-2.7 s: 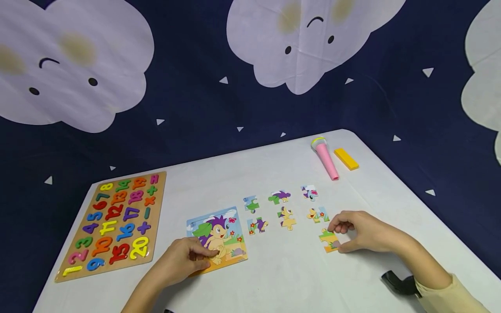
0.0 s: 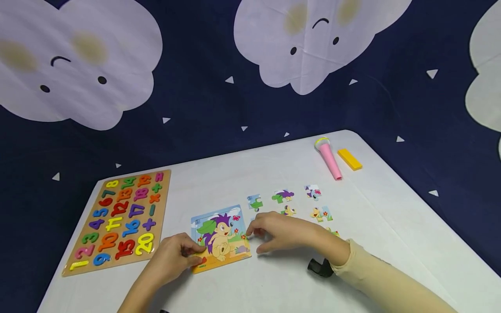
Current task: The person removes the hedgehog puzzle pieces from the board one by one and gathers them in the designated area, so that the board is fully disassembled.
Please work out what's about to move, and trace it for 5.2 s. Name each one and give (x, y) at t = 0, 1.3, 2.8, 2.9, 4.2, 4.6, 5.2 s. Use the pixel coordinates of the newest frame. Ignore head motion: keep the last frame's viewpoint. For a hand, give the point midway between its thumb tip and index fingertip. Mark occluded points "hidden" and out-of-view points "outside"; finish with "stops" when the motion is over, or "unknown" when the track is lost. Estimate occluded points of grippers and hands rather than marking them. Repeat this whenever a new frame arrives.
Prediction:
right hand: (254, 246) (226, 250) (226, 255) stops

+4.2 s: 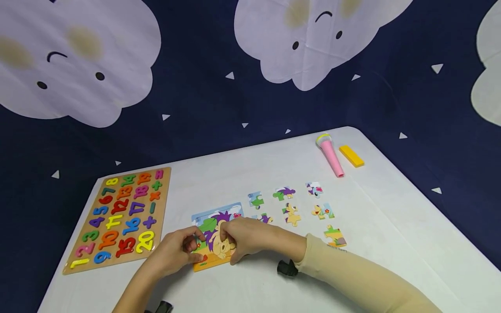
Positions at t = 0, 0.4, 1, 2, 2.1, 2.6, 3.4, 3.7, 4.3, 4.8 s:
jigsaw piece with hedgehog belly and feet: (223, 252) (223, 252) (223, 252) (222, 250) (222, 249) (235, 243) (277, 236) (287, 236) (298, 241) (301, 242)
right hand: (228, 255) (228, 254) (228, 255) (226, 254) (225, 252) (240, 244) (281, 238) (291, 239) (302, 243) (304, 244)

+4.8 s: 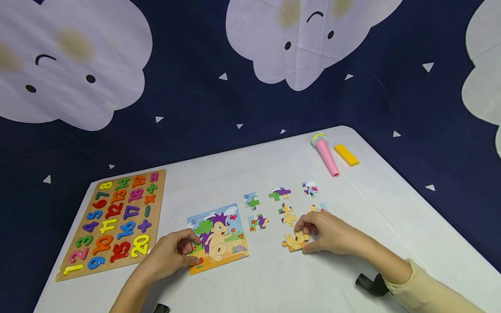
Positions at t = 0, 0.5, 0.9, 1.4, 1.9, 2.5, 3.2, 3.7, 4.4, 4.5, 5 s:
right hand: (300, 244) (301, 243) (301, 244) (298, 241) (270, 237) (231, 245) (207, 254) stops

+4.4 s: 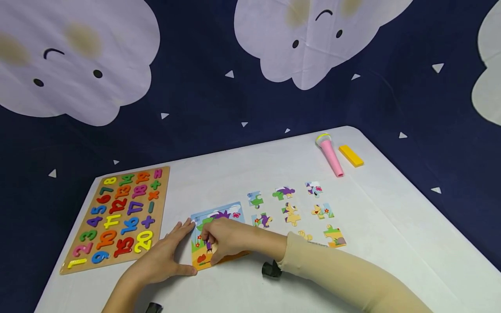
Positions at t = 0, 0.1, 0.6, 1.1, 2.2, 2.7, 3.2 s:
corner jigsaw piece with red mushroom and purple spikes: (202, 256) (202, 256) (204, 253) (216, 245) (262, 241) (265, 246) (265, 247)
right hand: (208, 255) (208, 254) (209, 251) (221, 243) (268, 239) (272, 246) (272, 249)

